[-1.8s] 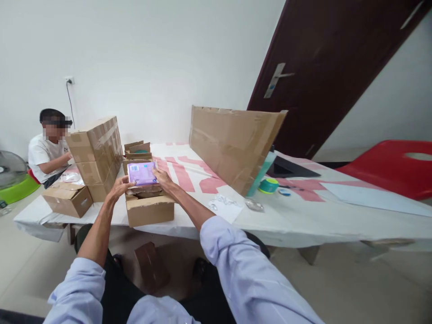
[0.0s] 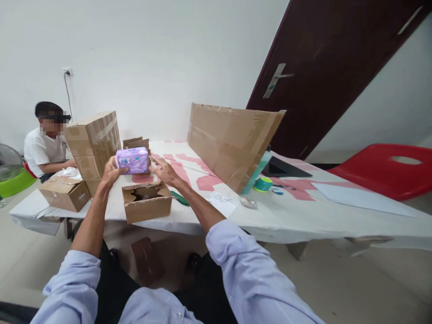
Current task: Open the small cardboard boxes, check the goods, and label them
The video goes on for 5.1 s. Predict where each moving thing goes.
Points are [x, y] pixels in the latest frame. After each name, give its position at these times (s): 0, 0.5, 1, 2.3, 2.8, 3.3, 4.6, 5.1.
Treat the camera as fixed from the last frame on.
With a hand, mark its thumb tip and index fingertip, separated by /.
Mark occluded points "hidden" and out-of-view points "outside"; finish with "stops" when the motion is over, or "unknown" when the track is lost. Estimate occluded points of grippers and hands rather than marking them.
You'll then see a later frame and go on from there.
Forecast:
purple soft pack: [133, 161] [135, 166] [136, 170] stops
small cardboard box with torn flaps: [147, 202] [148, 201] [140, 183] [133, 170] [130, 173] [137, 172] [138, 168] [139, 167]
small open cardboard box: [138, 163] [138, 163] [138, 163] [138, 163] [135, 159] hidden [138, 150] [138, 149]
right hand: [148, 168]/[149, 156] [155, 192]/[155, 186] [147, 178]/[149, 174] [177, 198]/[178, 194] [147, 160]/[146, 161] unknown

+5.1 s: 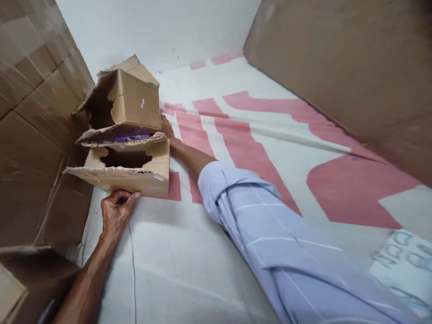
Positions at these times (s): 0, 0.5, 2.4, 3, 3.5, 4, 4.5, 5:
small cardboard box with torn flaps: [126, 166] [126, 161] [109, 162] stops
small open cardboard box: [113, 107] [102, 105] stops
small taped cardboard box: hidden hidden [122, 294] outside outside outside outside outside
left hand: [137, 193]/[134, 201] [137, 190]/[134, 190] outside/[19, 300] outside outside unknown

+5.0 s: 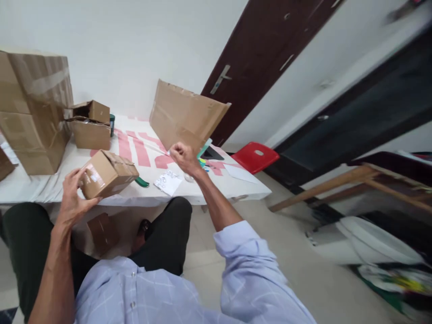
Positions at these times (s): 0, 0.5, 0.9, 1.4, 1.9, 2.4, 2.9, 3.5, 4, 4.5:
small taped cardboard box: [108, 175] [108, 170] [109, 169] [109, 171] [107, 173] [108, 172] [102, 179] [95, 190] [104, 187] [113, 185]
left hand: [100, 196]/[87, 169] [101, 190]/[82, 163] [102, 189]/[83, 162] [102, 190]/[83, 163] [100, 192]/[82, 166] [98, 192]/[81, 167] [89, 202]/[72, 175] [80, 208]/[60, 181] [98, 210]/[73, 181] [99, 215]/[90, 181]
right hand: [171, 151]/[172, 155] [176, 175]/[173, 176] [171, 171]/[168, 172] [170, 171]/[167, 172] [174, 174]/[170, 174] [176, 184]/[172, 184] [177, 183]/[171, 184] [133, 179]/[131, 177] [138, 186]/[140, 185] [142, 178]/[140, 178]

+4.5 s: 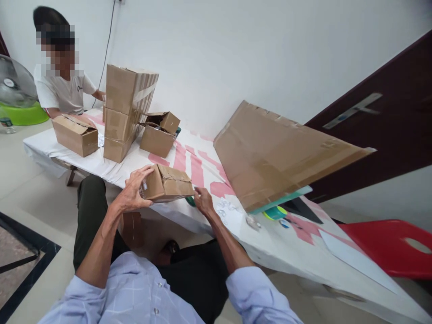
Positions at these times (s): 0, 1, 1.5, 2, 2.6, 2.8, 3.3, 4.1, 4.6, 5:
small taped cardboard box: [167, 184] [164, 183] [165, 185] [171, 175] [168, 172] [168, 173] [168, 173] [164, 177] [157, 179] [157, 181]
green utility knife: [190, 201] [190, 201] [190, 201] [190, 201] [190, 201] [190, 201] [190, 201] [190, 201] [190, 201] [186, 187]
white label sheet: [229, 217] [229, 217] [229, 217] [229, 217] [239, 206] [239, 206] [239, 206] [238, 209] [237, 210] [247, 209]
left hand: [152, 204]/[156, 171] [168, 201]/[163, 166] [171, 202]/[168, 167] [159, 189]/[154, 158] [155, 186]/[150, 156] [155, 185]/[150, 156] [154, 186]/[148, 156] [151, 189]/[141, 158] [144, 190]/[136, 166] [142, 192]/[133, 173]
right hand: [195, 189]/[192, 189] [161, 184]/[157, 183] [162, 181]/[157, 180] [261, 168]/[255, 171] [239, 207]/[236, 208] [239, 205]/[234, 205] [235, 200]/[230, 200] [232, 203]/[227, 203] [230, 196]/[225, 198] [186, 191]/[188, 191]

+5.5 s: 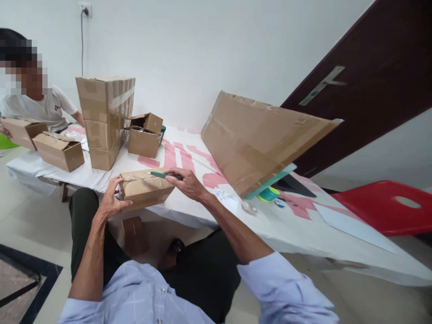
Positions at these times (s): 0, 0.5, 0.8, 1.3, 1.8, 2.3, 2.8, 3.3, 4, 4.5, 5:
small taped cardboard box: [145, 189] [145, 190] [146, 190] [147, 188] [147, 183] [148, 181] [147, 182] [148, 183] [155, 181] stops
green utility knife: [164, 176] [152, 175] [150, 175] [171, 168] [190, 177] [191, 184] [192, 190] stops
yellow snack box: hidden hidden hidden hidden hidden hidden [152, 181] [149, 181] [163, 154] [153, 140] [150, 152]
left hand: [133, 201]/[126, 181] [133, 203]/[126, 180] [133, 203]/[127, 179] [134, 200]/[129, 179] [130, 201]/[126, 169] [133, 195]/[128, 162] [131, 196]/[128, 166] [129, 194]/[127, 165] [136, 166]/[134, 150] [139, 148]/[134, 150] [143, 160]/[136, 163]
right hand: [167, 177]/[163, 177] [154, 177]/[150, 178] [150, 177]/[147, 179] [166, 172]/[167, 172] [191, 178]/[191, 179] [158, 181]/[159, 177] [161, 190]/[158, 192] [156, 182]/[152, 178] [178, 148]/[170, 140] [166, 145]/[165, 137] [159, 155]/[158, 152]

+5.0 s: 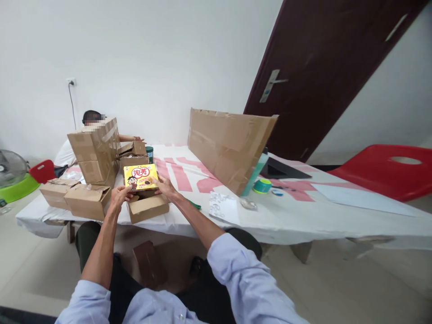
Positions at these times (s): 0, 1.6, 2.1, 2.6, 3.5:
small taped cardboard box: [148, 206] [148, 206] [155, 194] [150, 187] [139, 174]
yellow snack box: [141, 177] hidden hidden [142, 164] hidden
right hand: [149, 178]/[149, 175] [155, 177]/[157, 167] [166, 185]/[166, 187] [162, 178]/[164, 182] [175, 207]/[173, 207]

